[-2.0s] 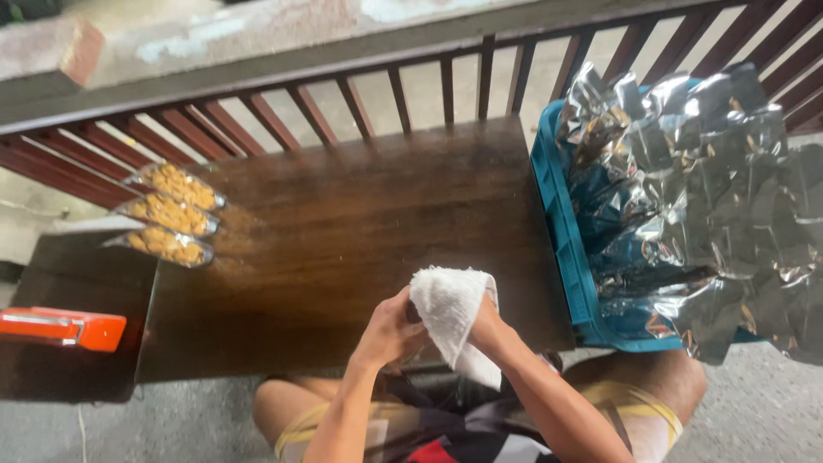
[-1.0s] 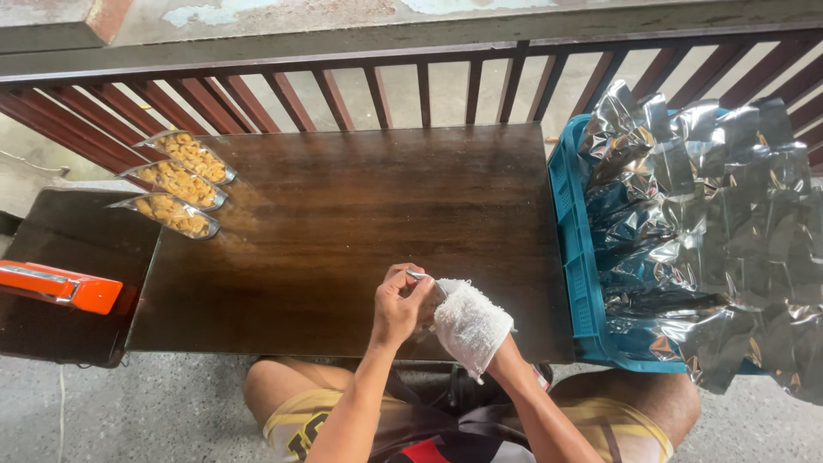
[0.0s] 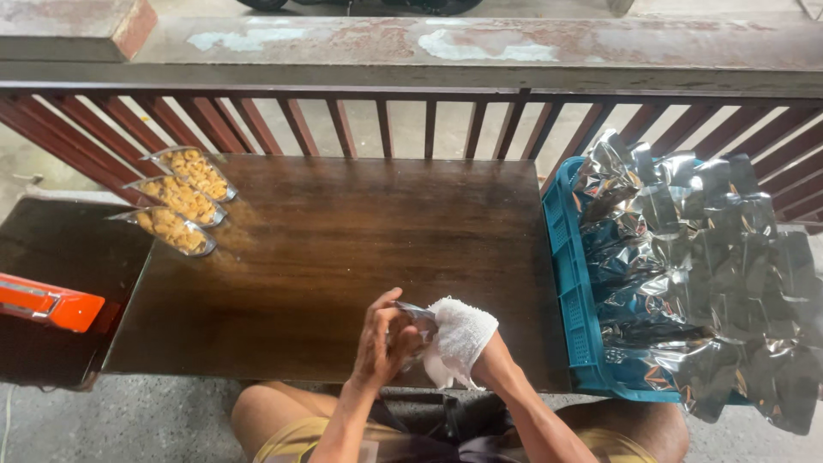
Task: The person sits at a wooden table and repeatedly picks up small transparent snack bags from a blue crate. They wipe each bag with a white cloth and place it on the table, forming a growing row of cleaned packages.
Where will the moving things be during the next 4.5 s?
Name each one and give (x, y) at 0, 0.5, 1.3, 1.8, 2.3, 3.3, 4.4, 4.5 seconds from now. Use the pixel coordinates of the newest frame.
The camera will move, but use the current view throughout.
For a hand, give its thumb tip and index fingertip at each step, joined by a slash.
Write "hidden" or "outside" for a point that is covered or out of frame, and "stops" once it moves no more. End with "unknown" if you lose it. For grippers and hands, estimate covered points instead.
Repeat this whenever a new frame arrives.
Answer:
white cloth: (458, 340) (387, 319) (568, 340) (697, 409) (620, 305) (497, 296) (468, 311) (469, 321)
clear and foil snack bag: (411, 329) (241, 299) (166, 260) stops
clear and foil snack bag: hidden hidden hidden (665, 296) (613, 289) (451, 288) (424, 320) (423, 317)
left hand: (416, 332)/(402, 311) (282, 300)/(231, 287) (457, 268)/(458, 269) (668, 286)/(675, 282) (607, 303)/(604, 294) (424, 289)/(427, 303) (421, 286)/(424, 288) (419, 282)/(423, 285)
right hand: (442, 322)/(432, 320) (397, 319)/(390, 300) (565, 312)/(573, 283) (702, 369)/(722, 345) (556, 303)/(584, 273) (458, 309)/(470, 278) (447, 310)/(445, 303) (455, 313)/(445, 299)

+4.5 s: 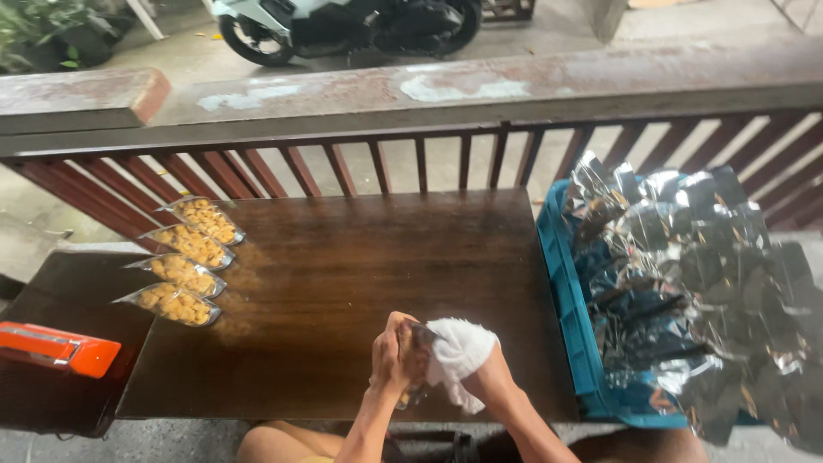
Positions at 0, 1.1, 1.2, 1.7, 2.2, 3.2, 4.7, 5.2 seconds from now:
white cloth: (457, 356) (469, 366) (473, 361) (462, 354) (464, 355) (455, 352) outside (652, 405)
clear and foil snack bag: (414, 354) (388, 367) (385, 370) (343, 405) (341, 408) (161, 362) hidden (170, 313)
clear and foil snack bag: hidden hidden hidden hidden hidden hidden (677, 416) (613, 329)
left hand: (408, 319)/(414, 321) (440, 340)/(434, 340) (443, 348)/(436, 344) (431, 343)/(426, 339) (429, 345)/(426, 343) (208, 349)/(161, 356) (653, 403)/(696, 413) (592, 331)/(574, 328)
right hand: (442, 348)/(433, 335) (459, 354)/(449, 335) (464, 350)/(455, 334) (456, 339)/(448, 329) (457, 346)/(447, 339) (459, 335)/(450, 318) (688, 429)/(692, 389) (613, 385)/(619, 346)

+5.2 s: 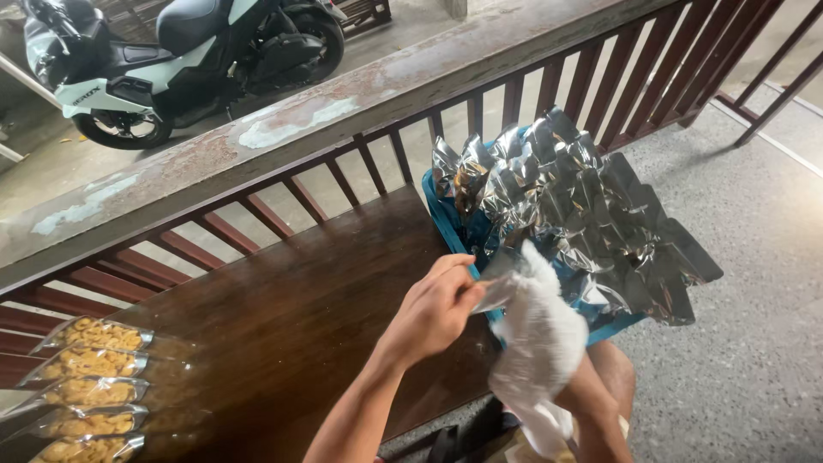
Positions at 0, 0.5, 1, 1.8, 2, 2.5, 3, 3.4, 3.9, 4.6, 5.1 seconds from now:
white cloth: (540, 341) (405, 322) (384, 310) (402, 360) (389, 394) (384, 354) (402, 353) (401, 359) (400, 363) (385, 370) (340, 379)
clear and foil snack bag: (496, 286) (365, 318) (348, 348) (352, 355) (332, 362) (346, 370) (353, 351) (353, 355) (346, 356) (318, 386) (300, 413)
left hand: (478, 295)/(467, 297) (366, 331)/(361, 307) (358, 353)/(361, 333) (335, 392)/(331, 333) (356, 371)/(346, 333) (374, 373)/(335, 357) (360, 350)/(334, 335) (359, 347)/(365, 347) (366, 348)/(368, 343) (349, 368)/(348, 364) (336, 414)/(309, 402)
right hand: (505, 337)/(501, 299) (364, 333)/(361, 307) (354, 342)/(355, 330) (385, 394)/(370, 344) (382, 378)/(372, 350) (373, 364)/(361, 344) (404, 354)/(401, 347) (404, 366)/(394, 350) (396, 361)/(402, 362) (368, 356)/(385, 358) (333, 402)/(340, 395)

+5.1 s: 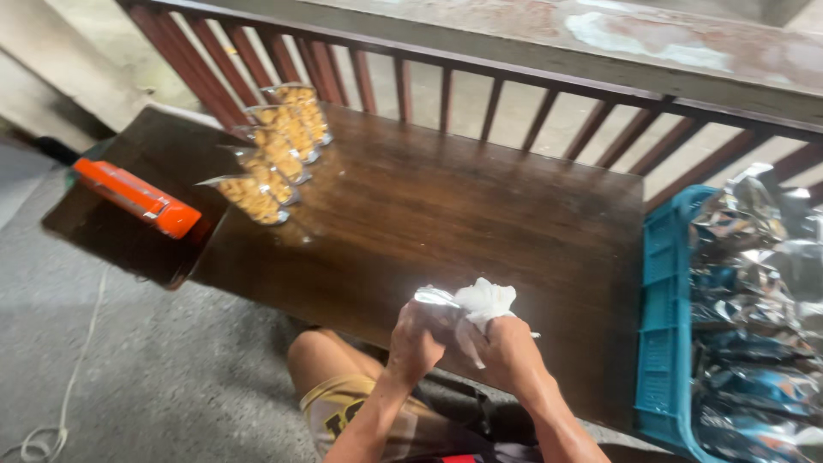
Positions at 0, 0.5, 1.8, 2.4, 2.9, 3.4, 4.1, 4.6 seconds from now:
white cloth: (484, 313) (522, 317) outside (726, 355) (656, 337) (595, 350) (546, 341) (555, 353)
clear and foil snack bag: (435, 313) (250, 235) hidden hidden (256, 226) stops
clear and foil snack bag: hidden hidden (761, 301) (756, 334) (611, 319) (564, 334) (515, 322) (518, 313)
left hand: (447, 331)/(435, 305) (274, 235)/(227, 228) (776, 296)/(773, 291) (728, 354)/(725, 340) (591, 307)/(583, 322) (561, 313)/(554, 301) (530, 332)/(517, 296) (531, 331)/(521, 301)
right hand: (468, 327)/(471, 324) (589, 343)/(558, 291) (808, 447)/outside (689, 331)/(726, 310) (609, 314)/(633, 288) (567, 326)/(575, 304) (555, 321)/(547, 310) (556, 335)/(546, 324)

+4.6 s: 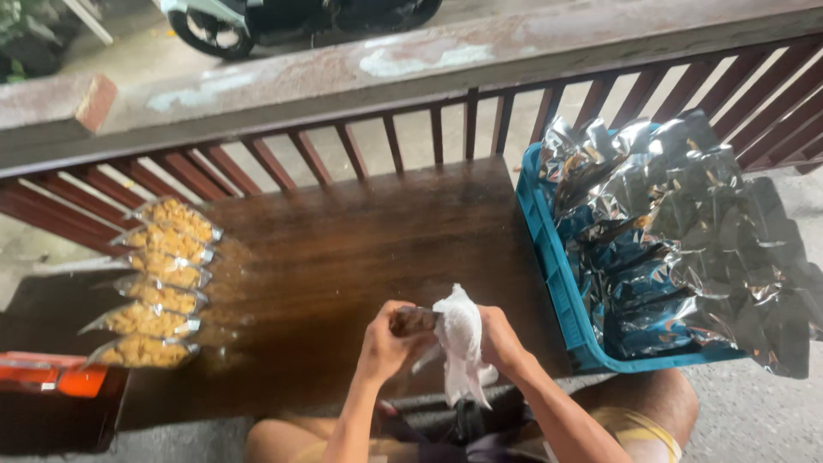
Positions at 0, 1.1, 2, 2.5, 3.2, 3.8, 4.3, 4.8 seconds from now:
white cloth: (460, 342) (445, 354) (443, 358) (436, 349) (409, 357) (387, 374) (465, 340) (637, 321)
clear and foil snack bag: (414, 323) (408, 329) (384, 341) (362, 344) (324, 352) (140, 388) (151, 364) (151, 364)
left hand: (430, 334)/(415, 311) (411, 319)/(415, 317) (416, 328)/(415, 325) (411, 328)/(411, 322) (385, 355)/(345, 336) (182, 380)/(129, 389) (230, 355)/(212, 372) (611, 262)/(612, 268)
right hand: (454, 327)/(444, 321) (453, 351)/(444, 336) (453, 360)/(441, 338) (438, 339)/(441, 336) (410, 361)/(403, 346) (396, 346)/(394, 321) (460, 320)/(456, 294) (633, 307)/(648, 288)

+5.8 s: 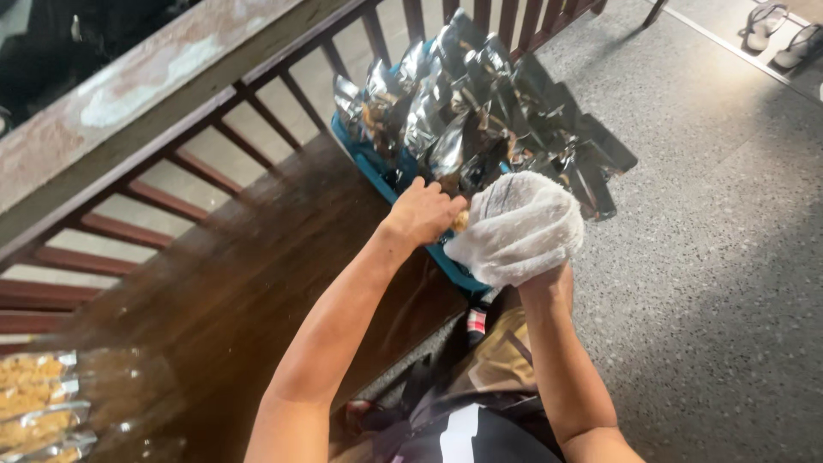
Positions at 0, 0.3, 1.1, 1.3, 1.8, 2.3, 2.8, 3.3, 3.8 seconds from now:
white cloth: (519, 229) (521, 233) (337, 329) (332, 326) (356, 350) (321, 362) (344, 370) (352, 365) (355, 366)
clear and foil snack bag: (458, 216) (436, 193) (278, 325) (272, 328) (289, 370) (294, 374) (288, 370) (307, 358) (313, 362)
left hand: (435, 230)/(449, 215) (423, 203)/(412, 201) (292, 355)/(290, 352) (283, 350)/(288, 362) (289, 392)/(258, 327) (305, 379)/(277, 363) (308, 371)/(277, 357) (291, 348)/(280, 359) (290, 342)/(301, 343)
right hand: (512, 216)/(537, 189) (506, 220)/(534, 186) (322, 340)/(309, 303) (321, 333)/(310, 301) (341, 374)/(321, 351) (313, 363)/(292, 350) (318, 359)/(298, 342) (334, 336)/(319, 326) (338, 348)/(323, 329)

